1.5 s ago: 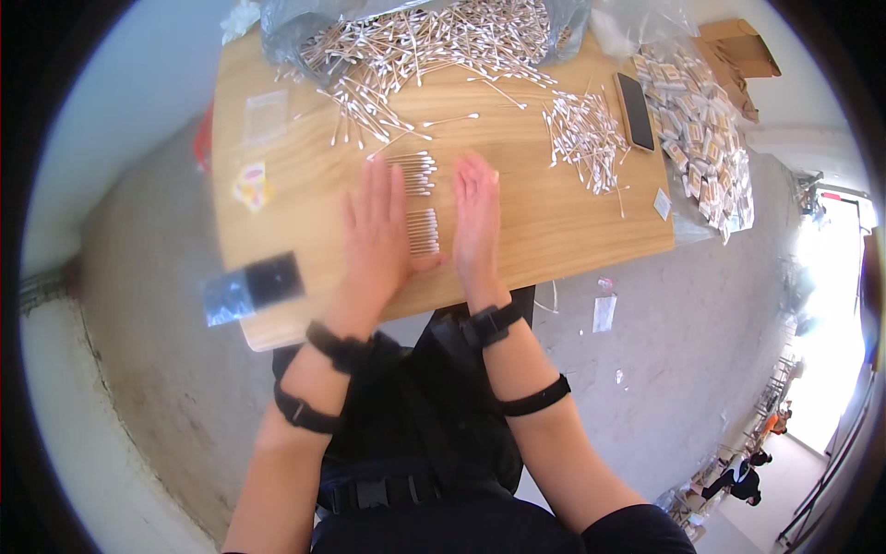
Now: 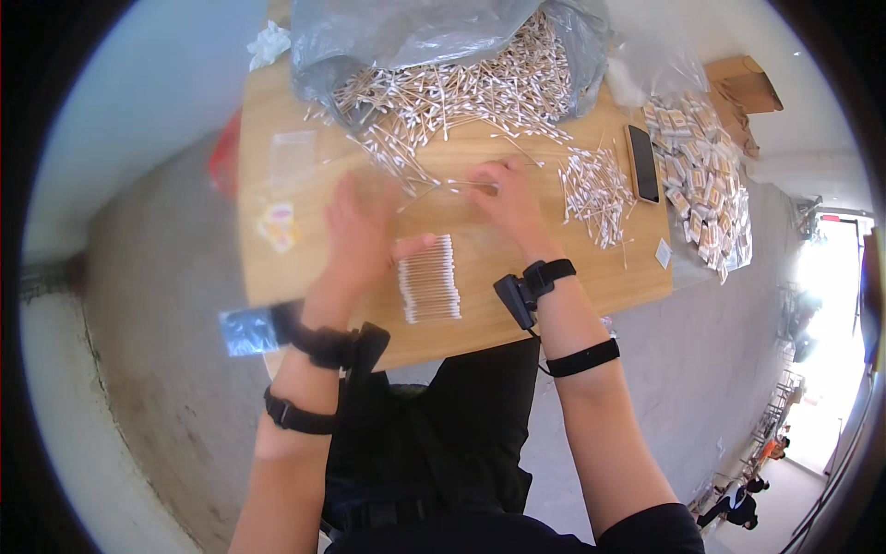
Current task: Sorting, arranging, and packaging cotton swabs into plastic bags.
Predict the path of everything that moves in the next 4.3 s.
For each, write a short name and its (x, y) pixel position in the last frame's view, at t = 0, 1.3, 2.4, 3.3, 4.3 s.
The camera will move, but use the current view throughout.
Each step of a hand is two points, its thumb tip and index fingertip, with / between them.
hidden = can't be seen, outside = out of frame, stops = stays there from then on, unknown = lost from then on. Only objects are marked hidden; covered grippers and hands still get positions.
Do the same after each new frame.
bunch of cotton swabs: (408, 169) (427, 203) (401, 204) (406, 208) (447, 199)
left hand: (430, 248)/(386, 181) (415, 218)/(421, 173) (342, 198)/(329, 182) (345, 213)/(345, 206) (455, 255)/(432, 179)
right hand: (471, 191)/(477, 172) (445, 213)/(445, 204) (425, 210)/(419, 190) (454, 211)/(452, 206) (492, 165)/(473, 150)

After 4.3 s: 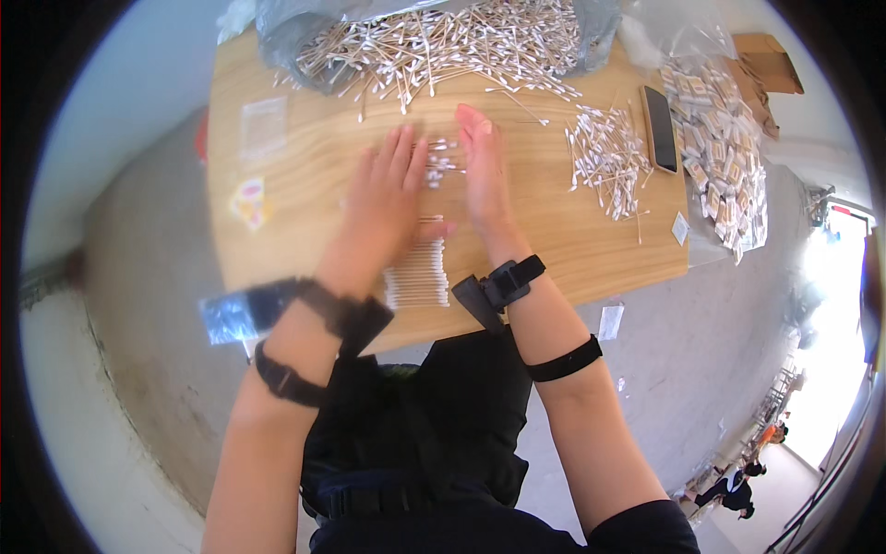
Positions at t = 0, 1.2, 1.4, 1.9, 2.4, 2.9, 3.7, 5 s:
bunch of cotton swabs: (435, 162) (413, 161) (417, 156) (410, 158) (413, 159) (422, 161) (419, 153) (412, 155)
left hand: (448, 224)/(419, 140) (450, 255)/(408, 165) (445, 246)/(411, 158) unknown
right hand: (488, 122)/(466, 106) (448, 163)/(452, 146) (433, 186)/(435, 172) (443, 167)/(443, 158) (440, 166)/(440, 159) (446, 164)/(448, 156) (439, 157)/(444, 155) (468, 165)/(467, 153)

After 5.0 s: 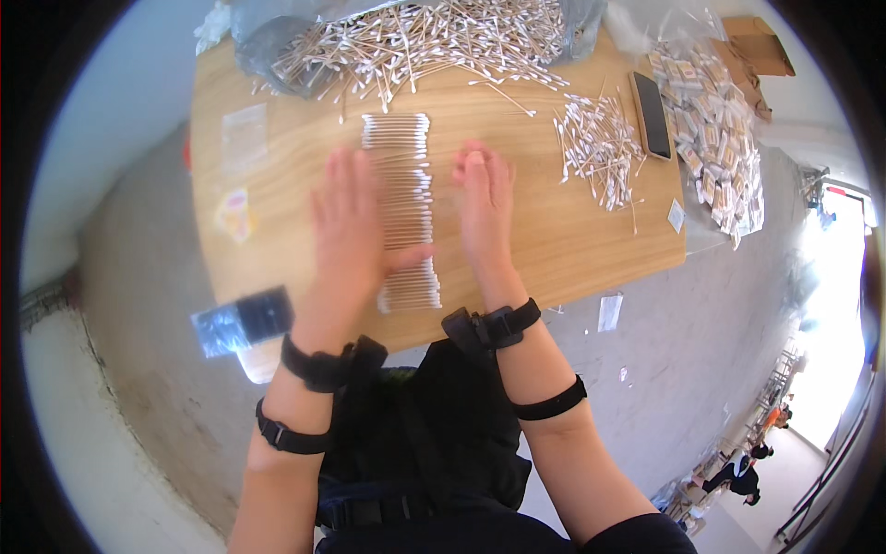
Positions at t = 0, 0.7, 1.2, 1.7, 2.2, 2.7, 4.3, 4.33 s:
left hand: (424, 251)/(360, 152) (429, 254)/(390, 146) (421, 227)/(381, 126) (421, 231)/(382, 129) (426, 233)/(360, 131) (422, 265)/(354, 164) (441, 336)/(398, 255) (440, 335)/(397, 256)
right hand: (455, 162)/(454, 150) (484, 131)/(462, 112) (454, 97)/(436, 85) (455, 112)/(430, 99) (458, 110)/(434, 95) (473, 150)/(447, 126) (462, 240)/(466, 217) (459, 239)/(467, 217)

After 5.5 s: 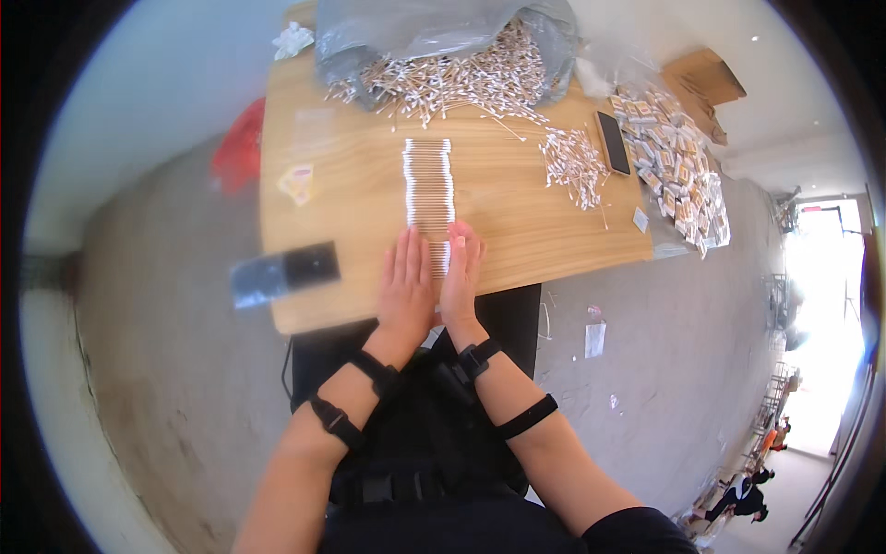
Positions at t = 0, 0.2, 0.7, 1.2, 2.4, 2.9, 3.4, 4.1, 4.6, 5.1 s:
row of cotton swabs: (435, 255) (418, 264) (331, 263) (310, 266) (280, 276) (275, 274) (268, 279) (268, 279) (268, 279) hidden
yellow paper label: (296, 181) (296, 181) (296, 181) (296, 181) (296, 181) (296, 181) (297, 177) (312, 217) (297, 267) (279, 275)
small clear plastic bag: (259, 280) (259, 280) (259, 280) (249, 279) (263, 282) (272, 277) stops
left hand: (437, 296)/(422, 239) (418, 292)/(402, 244) (365, 304)/(314, 243) (316, 288)/(283, 257) (239, 259)/(236, 268) (257, 260)/(262, 264) (249, 267)/(261, 270) (249, 264)/(264, 268) (260, 257)/(266, 263) (259, 258)/(267, 262)
right hand: (462, 240)/(456, 224) (436, 245)/(437, 224) (359, 223)/(360, 206) (329, 226)/(318, 202) (296, 239)/(286, 215) (295, 242)/(298, 224) (306, 187)/(304, 164) (322, 214)/(328, 207) (306, 264)/(309, 250) (292, 252)/(302, 227)

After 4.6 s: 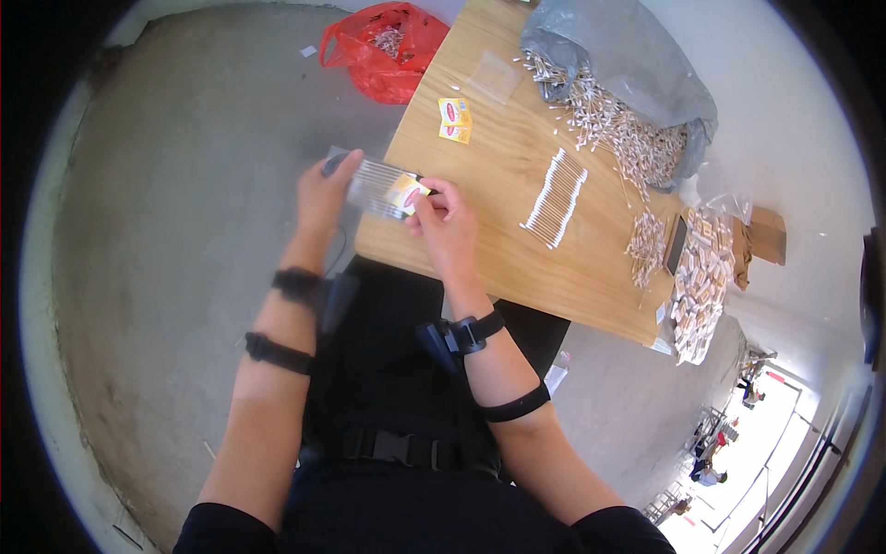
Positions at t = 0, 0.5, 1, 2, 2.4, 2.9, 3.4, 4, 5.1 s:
small batch of cotton swabs: (547, 226) (547, 226) (547, 226) (546, 237) (545, 240) (524, 239) (520, 244) (524, 246) (434, 204)
yellow paper label: (407, 194) (383, 190) (394, 186) (379, 187) stops
left hand: (358, 156)/(356, 165) (356, 157)/(356, 164) (349, 156)/(338, 159) (527, 268)/(543, 213) (515, 281)/(533, 215) (503, 278)/(514, 214) (507, 286)/(520, 220) (503, 289)/(518, 218) (439, 249)/(434, 179)
right hand: (415, 196)/(421, 183) (409, 176)/(431, 158) (440, 164)/(436, 147) (592, 258)/(579, 239) (582, 230)/(566, 204) (573, 226)/(545, 200) (526, 222)/(528, 218) (566, 233)/(553, 214) (459, 173)/(469, 149)

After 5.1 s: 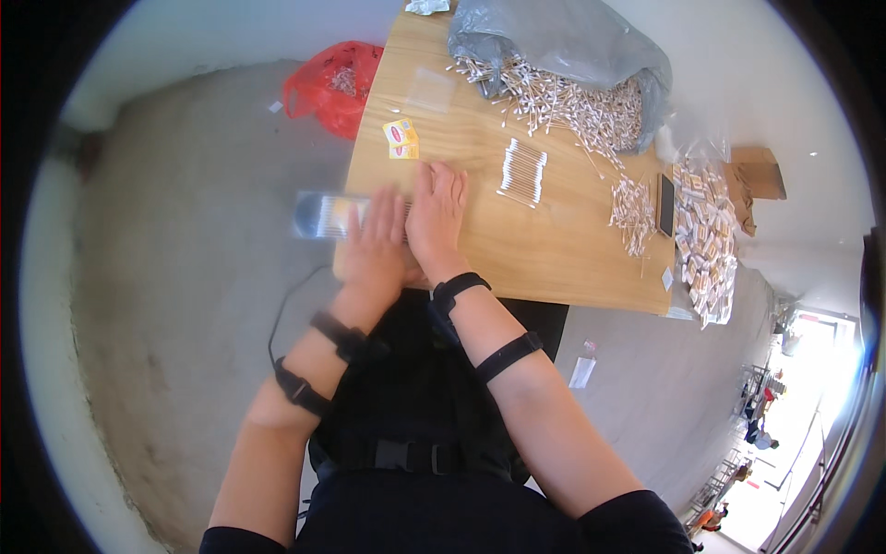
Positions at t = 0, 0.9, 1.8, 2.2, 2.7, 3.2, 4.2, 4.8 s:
bunch of cotton swabs: (522, 173) (522, 173) (522, 173) (522, 173) (522, 173) (517, 199) (469, 220) (412, 223)
small batch of cotton swabs: (401, 220) (394, 222) (360, 219) (355, 218) hidden hidden hidden hidden
small clear plastic bag: (325, 216) (343, 220) (341, 220) (338, 218) (331, 216) stops
left hand: (420, 262)/(399, 197) (321, 197)/(331, 203) (321, 196)/(324, 198) (316, 196)/(314, 200) (479, 238)/(472, 174) (520, 233)/(519, 181) (457, 263)/(457, 207) (426, 274)/(401, 201)
right hand: (421, 187)/(424, 162) (419, 191)/(417, 167) (393, 192)/(393, 175) (380, 183)/(374, 168) (562, 227)/(551, 219) (556, 235)/(545, 222) (504, 203)/(486, 188) (452, 192)/(456, 174)

